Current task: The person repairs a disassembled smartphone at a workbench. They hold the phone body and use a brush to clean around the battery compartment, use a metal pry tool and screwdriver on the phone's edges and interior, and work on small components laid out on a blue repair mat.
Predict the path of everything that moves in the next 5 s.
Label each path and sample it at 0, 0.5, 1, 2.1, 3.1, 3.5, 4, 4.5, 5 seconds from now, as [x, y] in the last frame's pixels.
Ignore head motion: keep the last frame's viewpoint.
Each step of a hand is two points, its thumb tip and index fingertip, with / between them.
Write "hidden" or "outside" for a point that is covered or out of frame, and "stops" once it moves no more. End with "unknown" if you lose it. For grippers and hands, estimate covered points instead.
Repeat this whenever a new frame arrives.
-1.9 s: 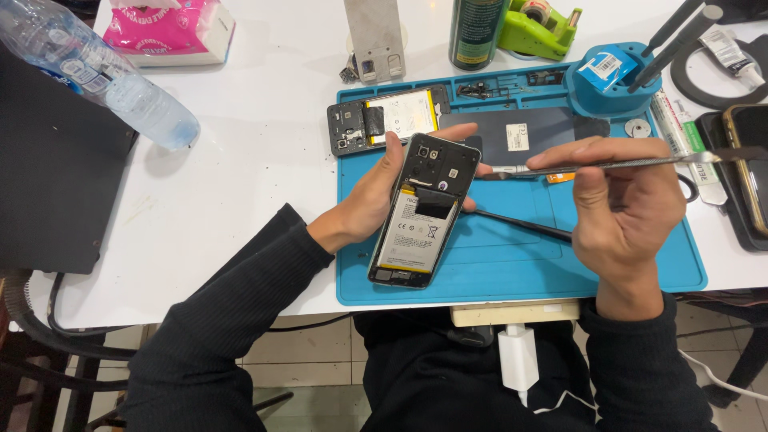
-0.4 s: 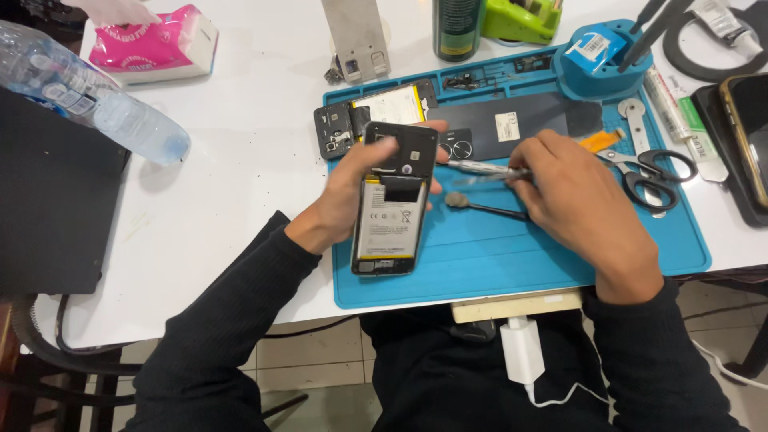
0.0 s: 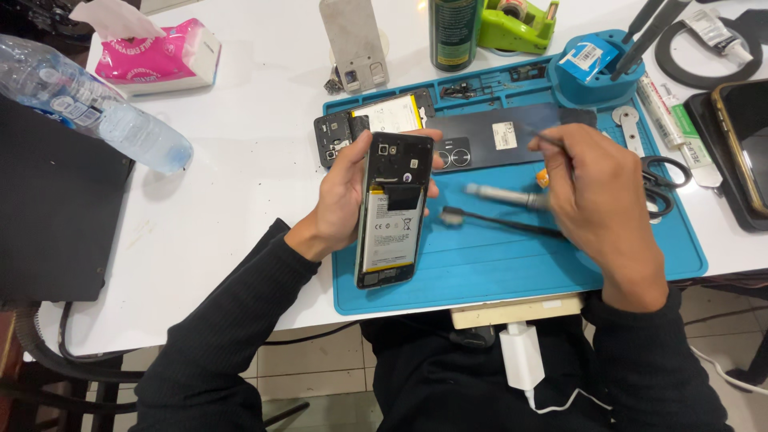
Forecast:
opened phone with pale green frame: [394, 210] [394, 203] [394, 202] [417, 219] [396, 214] [401, 210] [433, 218] [391, 193] [390, 179]
thin metal pry tool: [546, 139] [493, 195] [524, 182] [527, 156] [525, 151] [534, 146] [556, 131] [546, 157] [552, 147]
silver precision screwdriver: [510, 196] [512, 197] [512, 183] [521, 166] [510, 165] [517, 161] [549, 146] [538, 163] [530, 168]
black-handled cleaning brush: [510, 224] [520, 243] stops
left hand: [365, 132]/[437, 134] [365, 125]/[437, 131] [363, 122]/[437, 128] [404, 134]/[464, 155] [388, 126]/[451, 155] [396, 123]/[451, 151] [481, 197]/[470, 145] [435, 177]/[461, 138] [385, 133]/[449, 154]
right hand: [538, 152]/[535, 147] [501, 204]/[502, 187] [519, 200]/[520, 174] [511, 167]/[522, 159] [496, 187]/[533, 123] [508, 173]/[522, 149] [534, 155]/[551, 140] [524, 173]/[543, 160] [534, 164]/[552, 148]

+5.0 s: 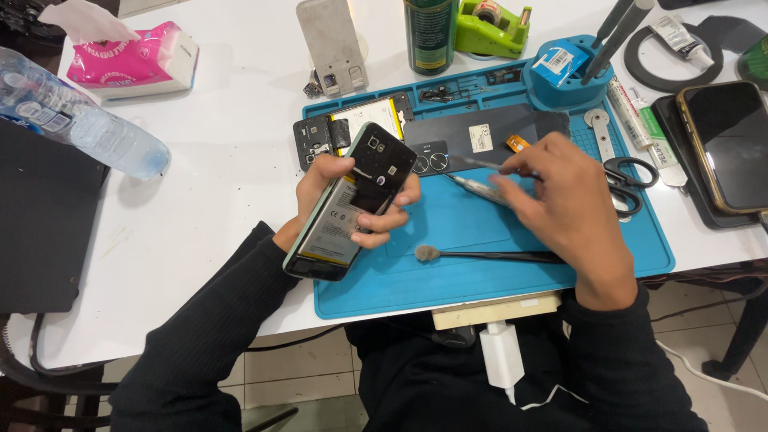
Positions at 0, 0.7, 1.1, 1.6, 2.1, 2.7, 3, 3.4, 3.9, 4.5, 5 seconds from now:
opened phone with pale green frame: [350, 202] [353, 208] [351, 210] [356, 215] [360, 208] [384, 210] [383, 214] [378, 214] [369, 207] [372, 209] [376, 210]
thin metal pry tool: [504, 168] [535, 174] [530, 171] [539, 155] [597, 140] [503, 151] [524, 153] [493, 156] [477, 171] [457, 176] [417, 149]
silver precision screwdriver: [482, 190] [476, 183] [476, 183] [476, 183] [476, 183] [476, 183] [476, 183] [476, 183] [450, 153] [447, 180] [425, 172]
left hand: [344, 158]/[407, 177] [343, 156]/[407, 176] [342, 152]/[405, 177] [356, 159]/[413, 190] [376, 171]/[403, 167] [401, 239]/[389, 162] [400, 242]/[395, 167] [393, 240]/[385, 153] [385, 234]/[375, 171] [387, 235]/[369, 183] [389, 236]/[369, 187]
right hand: [489, 185]/[505, 169] [507, 176]/[506, 163] [503, 174]/[499, 164] [512, 159]/[503, 154] [566, 137]/[545, 153] [485, 171]/[477, 163] [489, 170]/[478, 161] [486, 169]/[495, 155] [474, 176]/[484, 158] [446, 191]/[457, 178] [418, 183]/[433, 166]

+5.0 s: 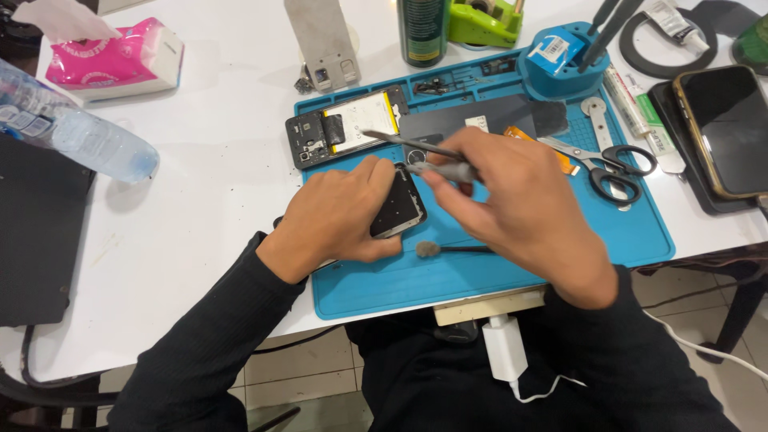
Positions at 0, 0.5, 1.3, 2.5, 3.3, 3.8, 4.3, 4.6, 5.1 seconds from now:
opened phone with pale green frame: [382, 210] [378, 235] [308, 215] [378, 188] [523, 92] [566, 72] [494, 108] [473, 129] [429, 134]
thin metal pry tool: [426, 146] [377, 140] [500, 150] [438, 206] [600, 138] [646, 125] [572, 148] [555, 159] [530, 175]
silver precision screwdriver: [442, 172] [414, 185] [501, 172] hidden [511, 184] stops
dark phone back cover with white sticker: [466, 126] [466, 126] [466, 126] [466, 126] [461, 132] [409, 72] [354, 100] [414, 71] [414, 71]
left hand: [395, 236]/[373, 186] [393, 263]/[372, 217] [264, 181]/[343, 186] [356, 195]/[372, 121] [437, 168]/[422, 100] [383, 62]/[375, 54] [321, 93]/[310, 82] [402, 156]/[389, 34] [423, 170]/[426, 97]
right hand: [429, 182]/[443, 164] [390, 191]/[414, 177] [498, 181]/[506, 154] [427, 283]/[422, 173] [510, 172]/[564, 97] [543, 159]/[615, 83] [495, 185]/[542, 103] [487, 193]/[524, 109] [488, 207]/[536, 111]

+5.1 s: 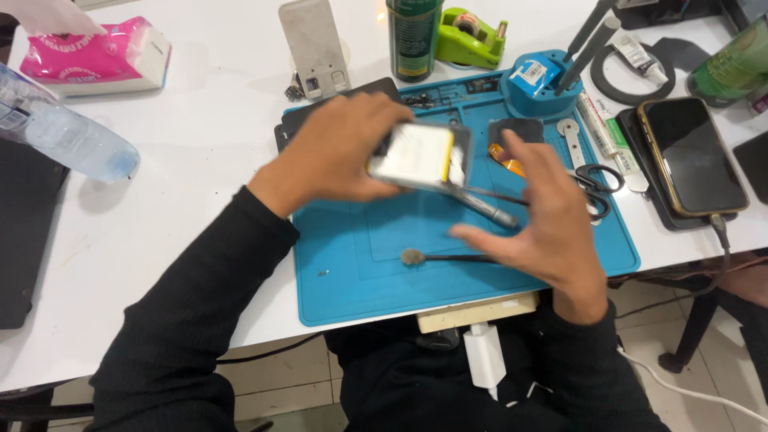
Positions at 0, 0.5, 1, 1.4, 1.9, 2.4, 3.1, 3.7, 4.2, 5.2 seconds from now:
opened phone with pale green frame: [408, 154] [354, 105] [366, 106] [376, 104] [364, 72] [381, 111] [379, 111] [375, 112] [352, 117] [352, 117]
thin metal pry tool: [498, 196] [541, 162] [520, 188] [532, 176] [527, 169] [523, 168] [526, 167] [522, 171] [519, 168] [532, 171]
dark phone back cover with white sticker: [348, 101] [348, 101] [348, 101] [348, 101] [404, 51] [424, 98] [423, 100] [423, 100] [423, 100] hidden
black-handled scissors: [590, 184] [560, 174] [529, 183] [540, 173] [537, 169] [533, 169] [533, 169] [531, 173] [527, 170] [537, 173]
orange flex cable: [506, 160] [524, 163] [509, 167] [497, 169] [495, 169] [493, 170] [493, 169] [493, 171] [491, 170] [497, 173]
left hand: [401, 187]/[406, 120] [364, 148]/[330, 87] [373, 144]/[347, 86] [382, 150]/[356, 85] [371, 112]/[348, 60] [383, 157]/[364, 84] [380, 150]/[364, 86] [380, 160]/[358, 87] [374, 157]/[375, 147] [391, 185]/[381, 179]
right hand: [461, 223]/[504, 138] [534, 182]/[554, 159] [523, 193]/[533, 182] [526, 184]/[538, 171] [527, 178]/[537, 164] [525, 177]/[533, 163] [526, 177]/[534, 164] [525, 181]/[533, 168] [522, 176]/[529, 165] [533, 181]/[539, 168]

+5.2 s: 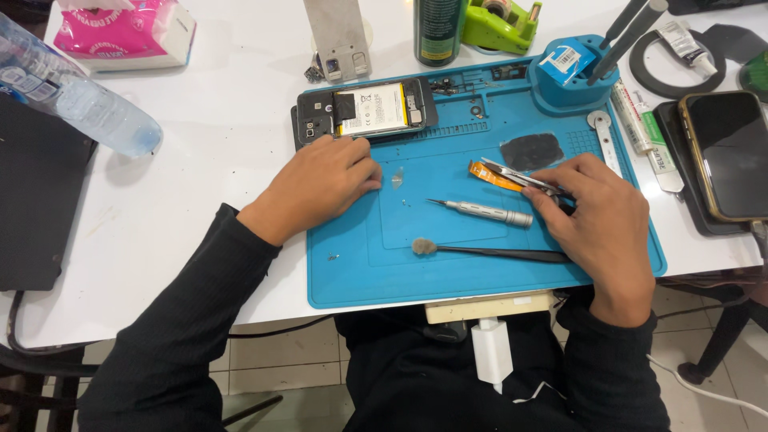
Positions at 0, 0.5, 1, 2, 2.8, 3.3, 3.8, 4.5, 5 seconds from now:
thin metal pry tool: [528, 180] [527, 184] [478, 171] [376, 137] [350, 179] [444, 96] [413, 133] [355, 155] [334, 159]
black-handled scissors: [535, 182] [539, 192] [494, 340] stops
orange flex cable: [496, 178] [495, 182] [478, 196] stops
left hand: [377, 187]/[367, 180] [337, 262]/[334, 258] [320, 278]/[320, 263] [305, 290]/[308, 289] [325, 199]/[315, 188] [332, 194]/[335, 173] [337, 202]/[342, 190] [304, 207]/[323, 198] [265, 197]/[266, 192]
right hand: [528, 192]/[536, 177] [524, 197]/[535, 184] [481, 197]/[496, 166] [377, 149]/[397, 125] [368, 195]/[364, 169] [451, 114]/[455, 103] [399, 152]/[399, 143] [364, 178]/[368, 160] [366, 173]/[368, 161]

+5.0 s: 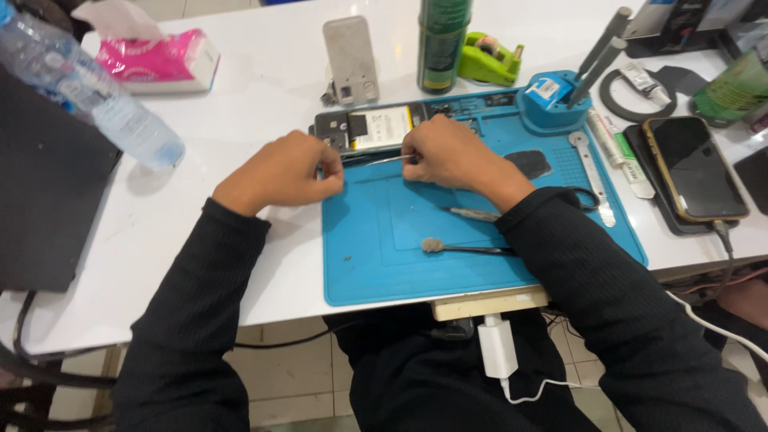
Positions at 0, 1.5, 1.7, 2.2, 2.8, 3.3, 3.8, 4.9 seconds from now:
thin metal pry tool: [384, 160] [400, 216] [393, 226] [341, 264] [350, 258] [350, 255] [349, 261] [337, 263]
left hand: [334, 185]/[331, 183] [353, 189]/[358, 186] [347, 185]/[353, 182] [343, 175]/[350, 173] [347, 183]/[351, 179] [347, 183]/[350, 179] [352, 182]/[355, 178] [351, 187]/[356, 182]
right hand: [410, 170]/[411, 161] [421, 215]/[414, 209] [421, 214]/[417, 209] [360, 261]/[359, 255] [371, 257]/[363, 254] [370, 253]/[364, 250] [366, 266]/[363, 256] [348, 277]/[364, 251]

